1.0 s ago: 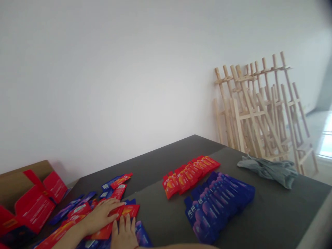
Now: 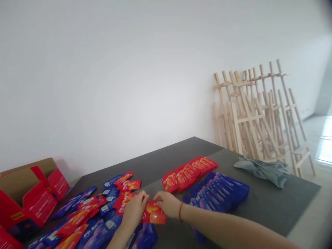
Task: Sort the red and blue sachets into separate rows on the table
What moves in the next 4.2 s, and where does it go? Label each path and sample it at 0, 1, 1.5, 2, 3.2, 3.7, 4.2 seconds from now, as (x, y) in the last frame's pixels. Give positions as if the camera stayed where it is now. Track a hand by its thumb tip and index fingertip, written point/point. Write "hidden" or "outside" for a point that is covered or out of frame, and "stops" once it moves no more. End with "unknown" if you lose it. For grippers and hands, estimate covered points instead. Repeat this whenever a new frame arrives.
red sachet: (154, 212) (154, 195) (169, 184) (169, 184) hidden hidden hidden
left hand: (146, 196)/(146, 203) (160, 187)/(156, 195) (158, 181)/(158, 179) (167, 182)/(170, 180) (190, 188)/(179, 173) (195, 184)/(185, 168) (193, 183)/(180, 168)

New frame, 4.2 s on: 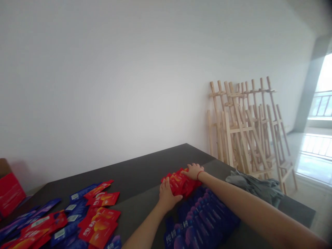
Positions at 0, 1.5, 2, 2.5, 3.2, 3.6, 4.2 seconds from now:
row of overlapping red sachets: (181, 183) (183, 181) (176, 188) stops
red sachet: hidden hidden (103, 222) (126, 238) outside (143, 202) (156, 198)
right hand: (180, 172)/(185, 168) (160, 191)/(162, 186) (100, 236)/(110, 215) (129, 247)/(127, 237) outside (144, 209)/(137, 198) (158, 219)/(151, 198)

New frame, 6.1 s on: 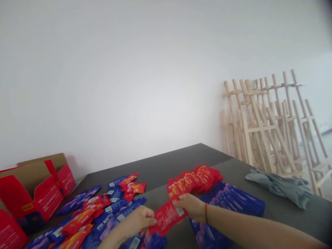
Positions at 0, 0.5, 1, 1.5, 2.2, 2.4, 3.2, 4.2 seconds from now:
red sachet: (167, 216) (163, 193) (169, 194) (171, 195) hidden hidden hidden hidden
red sachet: (135, 188) (135, 188) (135, 188) (138, 187) (160, 200) (164, 205) hidden (168, 199)
left hand: (157, 220)/(153, 226) (155, 198)/(160, 197) (141, 197)/(147, 196) (136, 192)/(139, 183) (162, 203)/(163, 205) (160, 218)/(160, 221) (153, 203)/(151, 210) (137, 188)/(132, 188)
right hand: (170, 202)/(170, 208) (164, 199)/(160, 194) (163, 210)/(165, 198) (166, 213)/(166, 193) (160, 202)/(156, 191) (167, 198)/(163, 202) unknown

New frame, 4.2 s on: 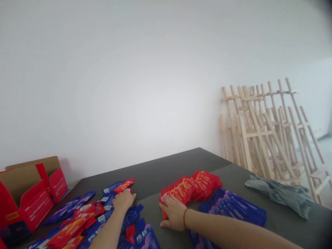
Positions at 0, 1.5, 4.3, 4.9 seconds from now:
red sachet: (125, 196) (159, 231) (176, 196) hidden
left hand: (134, 194)/(128, 195) (157, 235)/(151, 237) (182, 205)/(172, 191) (185, 208)/(174, 190)
right hand: (159, 228)/(159, 205) (162, 223)/(157, 220) (182, 185)/(184, 180) (184, 187)/(181, 180)

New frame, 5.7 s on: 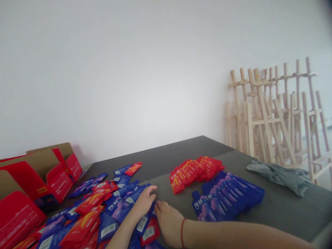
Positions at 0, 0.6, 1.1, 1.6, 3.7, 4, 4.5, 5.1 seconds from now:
blue sachet: (154, 210) (154, 205) (161, 206) (197, 208) (195, 206) (195, 206) hidden hidden
blue sachet: (144, 220) (144, 220) (144, 220) (144, 220) (158, 206) (164, 207) (170, 203) (195, 218)
left hand: (154, 196)/(158, 187) (153, 190)/(153, 191) (162, 194)/(161, 195) (158, 195)/(159, 196) (151, 201)/(153, 192) (154, 209)/(149, 209) (155, 206)/(155, 202) (154, 204)/(156, 200)
right hand: (160, 229)/(154, 207) (163, 226)/(151, 207) (166, 223)/(158, 207) (197, 247)/(190, 214) (159, 203)/(154, 205) (166, 204)/(163, 204) (176, 208)/(169, 203) (196, 236)/(187, 221)

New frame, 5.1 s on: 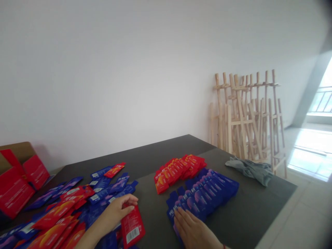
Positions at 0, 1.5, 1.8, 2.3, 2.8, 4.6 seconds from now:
red sachet: (132, 225) (132, 214) (136, 220) (138, 228) (132, 227) (159, 182)
left hand: (136, 208)/(138, 203) (122, 223)/(139, 207) (133, 202)/(132, 206) (136, 202)/(134, 207) (138, 203)/(136, 208) (162, 192)/(161, 178)
right hand: (178, 235)/(170, 221) (145, 224)/(139, 209) (147, 218)/(138, 220) (149, 228)/(142, 208) outside/(134, 214) (162, 191)/(160, 180)

